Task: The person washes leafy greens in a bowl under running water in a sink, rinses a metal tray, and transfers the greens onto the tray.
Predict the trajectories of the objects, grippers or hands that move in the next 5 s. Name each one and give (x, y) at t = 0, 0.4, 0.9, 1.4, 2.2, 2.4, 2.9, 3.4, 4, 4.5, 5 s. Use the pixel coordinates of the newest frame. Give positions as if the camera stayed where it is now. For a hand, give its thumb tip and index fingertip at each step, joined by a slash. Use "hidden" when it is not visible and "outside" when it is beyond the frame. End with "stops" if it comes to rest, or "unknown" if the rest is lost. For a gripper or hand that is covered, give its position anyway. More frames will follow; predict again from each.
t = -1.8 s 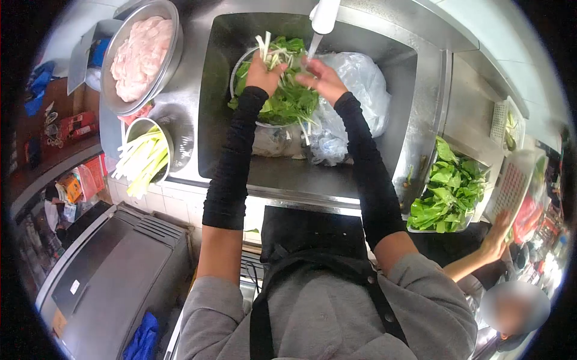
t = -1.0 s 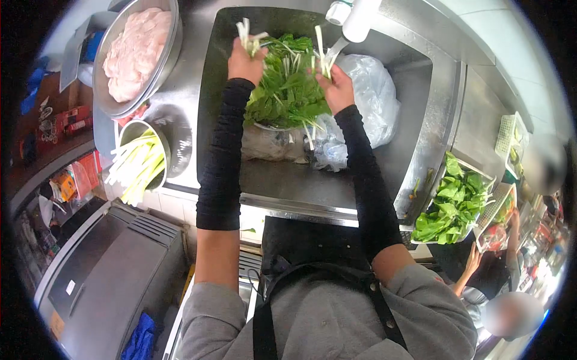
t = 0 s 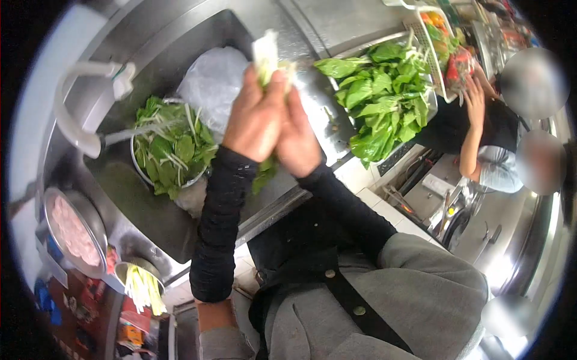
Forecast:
bunch of leafy greens: (268, 85) (397, 84) (386, 94) (386, 94) (386, 94) hidden hidden hidden hidden hidden hidden
left hand: (279, 72)/(273, 67) (422, 76)/(409, 62) (374, 53)/(365, 33) (330, 91)/(301, 65) (169, 177)/(148, 173) (166, 173)/(145, 169) (148, 144)/(138, 125) (159, 153)/(154, 151) (167, 164)/(161, 156) (153, 161)/(152, 164) (165, 161)/(149, 159)
right hand: (280, 101)/(283, 80) (408, 82)/(404, 83) (429, 60)/(432, 57) (430, 51)/(424, 41) (198, 149)/(201, 146) (178, 146)/(178, 143) (170, 150)/(179, 122) (172, 148)/(183, 123) (172, 136)/(175, 127) (169, 142)/(181, 127) (177, 148)/(185, 122)

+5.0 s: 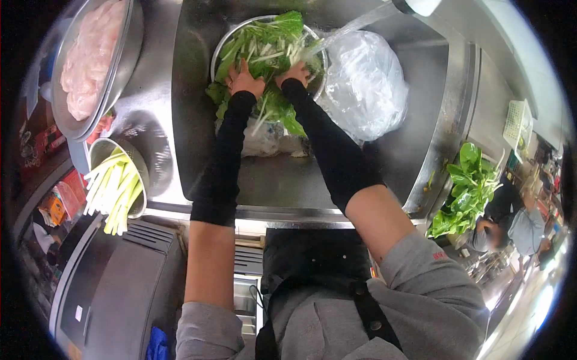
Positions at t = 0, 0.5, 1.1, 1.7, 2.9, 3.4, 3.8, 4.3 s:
bunch of leafy greens: (287, 72) (313, 44) (336, 46) (503, 214) hidden hidden hidden hidden
left hand: (259, 78)/(243, 60) (273, 47)/(251, 55) (306, 26)/(303, 25) (510, 205)/(516, 188) (293, 79)/(280, 61) (267, 67)/(240, 51) (270, 68)/(251, 54) (292, 72)/(264, 43)
right hand: (277, 77)/(306, 63) (306, 42)/(316, 35) (332, 51)/(340, 49) (501, 219)/(509, 208) (386, 132)/(384, 116) (271, 81)/(296, 69) (286, 82)/(296, 74) (315, 53)/(308, 49)

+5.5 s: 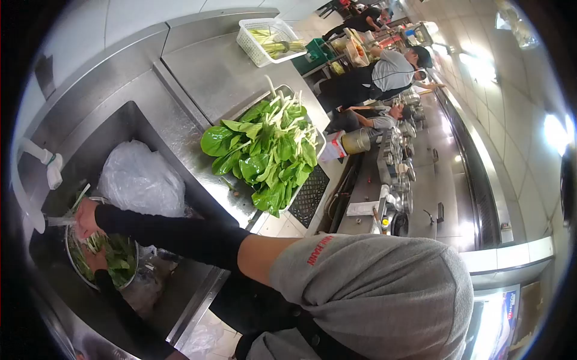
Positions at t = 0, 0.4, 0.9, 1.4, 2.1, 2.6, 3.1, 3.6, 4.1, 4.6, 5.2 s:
bunch of leafy greens: (94, 245) (95, 236) (100, 224) (93, 214) (108, 198) (243, 119) (268, 127) (263, 136) (263, 136) (263, 136) hidden
left hand: (101, 245)/(85, 243) (99, 235)/(83, 236) (101, 229)/(81, 222) (91, 230)/(66, 222) (107, 205)/(87, 197) (325, 121)/(315, 91) (296, 113)/(290, 90) (283, 96)/(274, 83) (289, 99)/(284, 95) (77, 243)/(74, 231) (77, 226)/(77, 220)
right hand: (77, 222)/(74, 225) (78, 222)/(74, 225) (80, 222)/(74, 217) (69, 223)/(65, 212) (118, 245)/(107, 229) (250, 159)/(261, 127) (301, 117)/(307, 117) (304, 107)/(313, 101) (307, 107)/(303, 104) (113, 228)/(105, 217) (113, 245)/(102, 235)

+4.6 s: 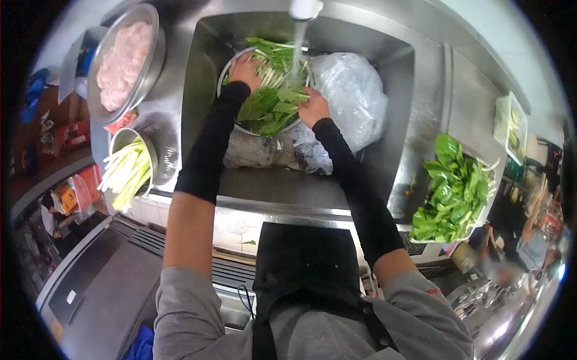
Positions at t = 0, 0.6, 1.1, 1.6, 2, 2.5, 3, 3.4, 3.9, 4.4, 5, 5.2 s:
bunch of leafy greens: hidden hidden hidden (268, 92) (270, 90) (277, 89) (282, 60) (289, 55) (283, 56) (312, 76) (369, 116) (481, 185)
left hand: (255, 74)/(263, 65) (262, 64)/(267, 60) (235, 94)/(233, 80) (257, 97)/(253, 86) (269, 94)/(254, 84) (269, 95)/(266, 90) (294, 52)/(289, 61) (308, 55)/(302, 58) (292, 46)/(286, 54) (319, 72)/(299, 64) (369, 124)/(363, 84) (474, 194)/(489, 163)
right hand: (303, 102)/(305, 89) (281, 109)/(281, 93) (281, 98)/(292, 89) (279, 96)/(303, 91) (279, 91)/(284, 84) (277, 94)/(292, 88) (288, 66)/(289, 60) (296, 62)/(296, 55) (323, 66)/(334, 60) (313, 97)/(327, 91) (352, 165)/(384, 130) (448, 227)/(480, 201)

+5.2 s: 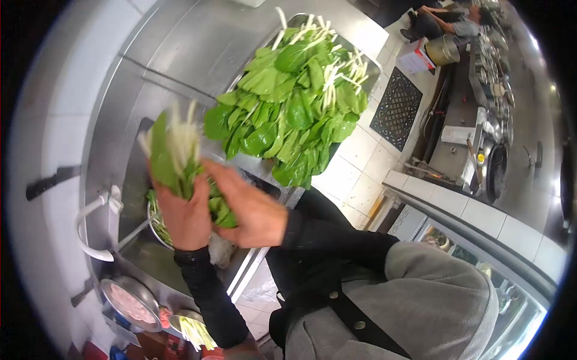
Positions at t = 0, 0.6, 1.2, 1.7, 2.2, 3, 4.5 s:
bunch of leafy greens: (185, 171) (280, 76) hidden hidden hidden hidden hidden
bunch of leafy greens: hidden hidden hidden hidden (172, 216) (176, 217) (156, 234)
left hand: (199, 177)/(169, 150) (340, 78)/(328, 44) (173, 201)/(165, 194) (174, 222)/(162, 223) (177, 224)/(165, 213) (189, 229)/(173, 233) (161, 228)/(153, 227)
right hand: (221, 226)/(212, 160) (360, 95)/(365, 82) (190, 194)/(181, 185) (192, 230)/(173, 215) (184, 219)/(172, 204) (190, 220)/(187, 202) (140, 234)/(135, 224)

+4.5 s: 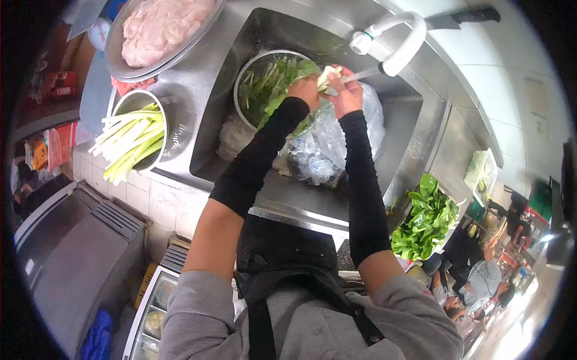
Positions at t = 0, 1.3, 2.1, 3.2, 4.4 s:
bunch of leafy greens: (314, 90) (322, 89) (336, 135) (442, 242) hidden
bunch of leafy greens: hidden hidden hidden (432, 239) (286, 86)
left hand: (315, 95)/(312, 81) (335, 87)/(326, 76) (354, 122)/(351, 114) (452, 241)/(456, 232) (286, 79)/(263, 65)
right hand: (331, 75)/(336, 66) (336, 66)/(344, 61) (338, 136)/(343, 121) (445, 249)/(445, 246) (270, 110)/(292, 101)

